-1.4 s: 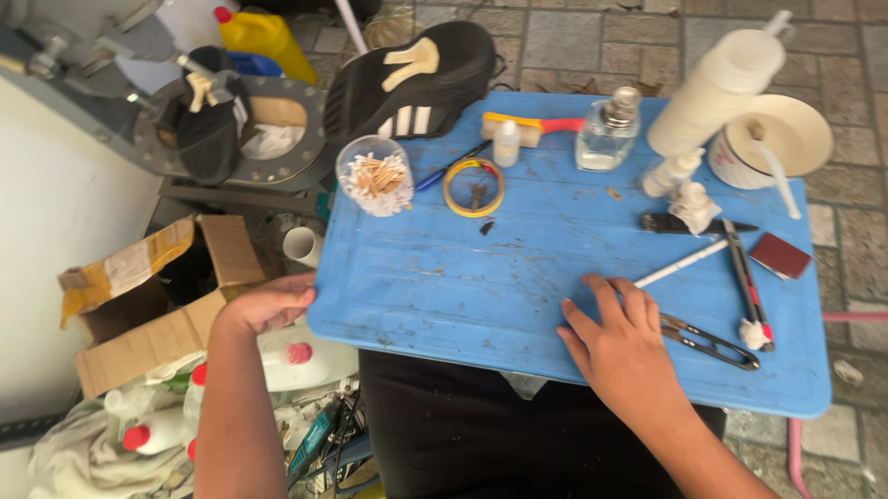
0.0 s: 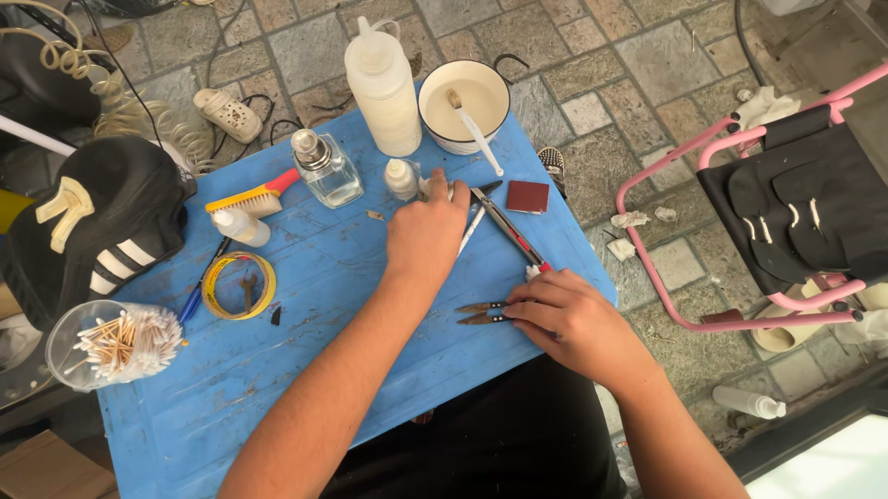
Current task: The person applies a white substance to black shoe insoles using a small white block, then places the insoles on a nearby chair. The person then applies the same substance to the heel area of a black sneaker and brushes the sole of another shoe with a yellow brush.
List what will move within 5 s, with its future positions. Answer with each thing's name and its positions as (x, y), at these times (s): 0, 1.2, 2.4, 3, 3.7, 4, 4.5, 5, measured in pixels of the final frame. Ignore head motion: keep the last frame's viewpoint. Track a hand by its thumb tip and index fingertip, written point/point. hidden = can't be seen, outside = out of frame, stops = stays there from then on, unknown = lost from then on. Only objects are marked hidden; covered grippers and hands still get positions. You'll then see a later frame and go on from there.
black thread snips: (497, 312) (603, 234) hidden (524, 173) (515, 174) stops
large crumpled white tissue: (423, 187) hidden (616, 204) hidden hidden (582, 248) stops
left hand: (446, 214)/(452, 183) (534, 291)/(533, 280) (630, 220)/(622, 177) (344, 318)/(343, 324) (409, 360)/(411, 350) (563, 369)/(566, 356) (476, 357)/(478, 358) (483, 378)/(494, 369)
right hand: (516, 330)/(507, 312) (607, 250)/(612, 240) (714, 239)/(716, 237) (541, 184)/(541, 171) (679, 241)/(684, 250) (722, 370)/(720, 383) (585, 285)/(591, 273) (521, 248)/(529, 223)

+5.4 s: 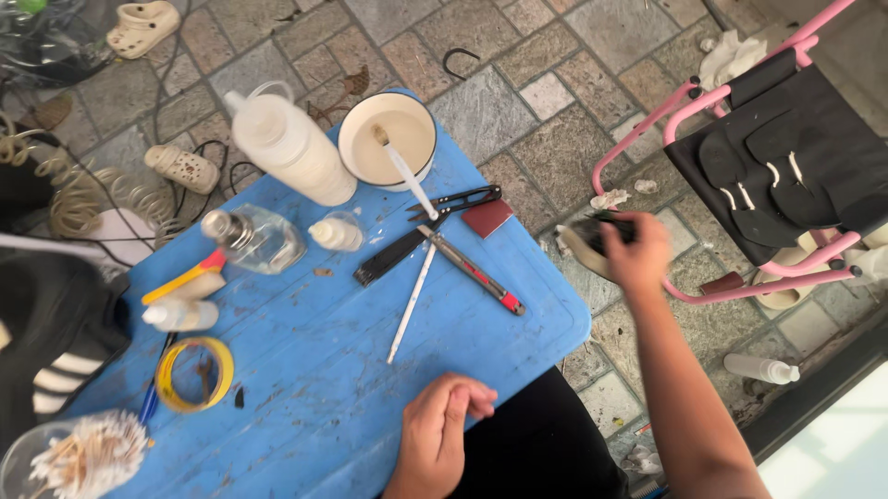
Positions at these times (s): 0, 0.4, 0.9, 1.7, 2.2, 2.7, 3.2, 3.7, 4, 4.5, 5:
black studded slip-on shoe with brown sole: (597, 245) (763, 272) (434, 406) (291, 498) (313, 491) outside outside stops
yellow brush with red handle: (186, 281) (186, 281) (186, 281) (186, 281) (186, 281) (186, 281) (186, 281) (174, 274) (165, 264) (132, 316) (421, 102)
left hand: (462, 388)/(482, 394) (607, 433)/(595, 365) (486, 495)/(382, 370) outside/(227, 484) outside/(218, 488) (386, 490)/(301, 425) (386, 491)/(300, 423) (385, 493)/(299, 426) (385, 492)/(298, 421) (378, 493)/(291, 427) outside/(289, 432)
right hand: (601, 219)/(620, 209) (880, 343)/outside (602, 415)/(594, 389) (438, 378)/(423, 333) (432, 413)/(402, 349) (419, 364)/(397, 326) (251, 251)/(212, 220) (208, 232)/(194, 220) (205, 231)/(177, 213) (243, 228)/(202, 226) (459, 84)/(447, 72)

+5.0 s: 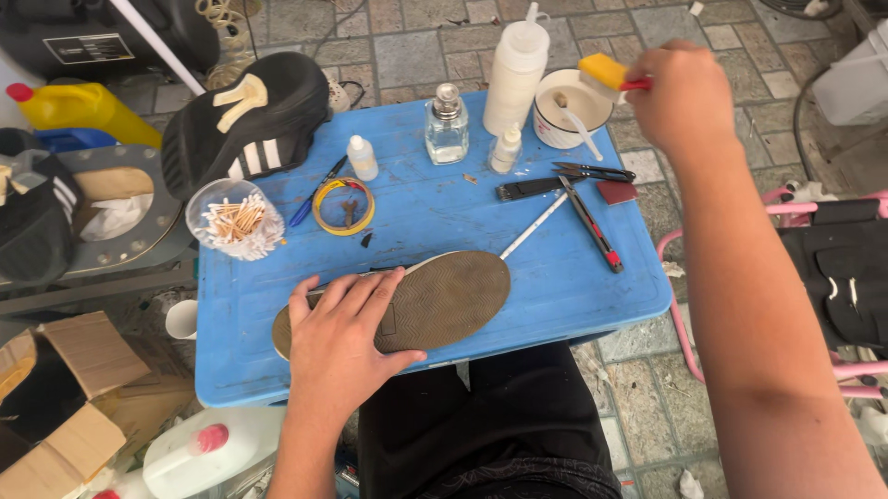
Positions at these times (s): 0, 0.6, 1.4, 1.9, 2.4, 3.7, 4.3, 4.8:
yellow brush with red handle: (615, 78) (590, 90) (507, 280) (484, 315) (527, 286) (534, 304) (509, 273) (456, 307)
right hand: (631, 89)/(628, 75) (610, 95)/(609, 90) (512, 309)/(510, 274) (504, 324)/(506, 290) (521, 319)/(531, 296) (532, 329)/(546, 309) (510, 300)/(523, 279) (480, 317)/(484, 284)

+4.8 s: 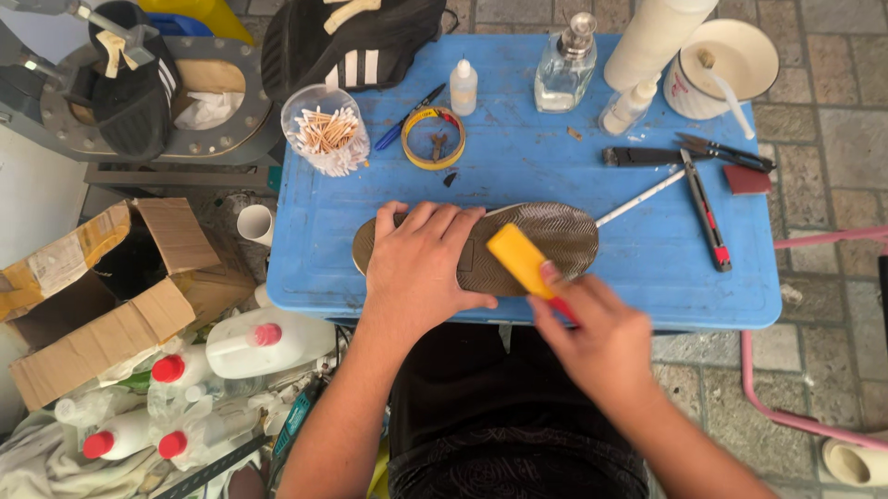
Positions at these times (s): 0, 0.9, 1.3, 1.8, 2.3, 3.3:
yellow brush with red handle: (533, 272) (564, 240) (553, 225) (546, 282) (580, 254) (597, 226)
left hand: (490, 309)/(475, 207) (456, 303)/(455, 215) (462, 300)/(458, 217) (464, 298)/(459, 214) (461, 302)/(457, 216) (470, 303)/(469, 213)
right hand: (546, 287)/(560, 254) (559, 271)/(561, 236) (553, 262)/(551, 228) (565, 295)/(567, 264) (578, 282)/(576, 252) (603, 265)/(600, 227)

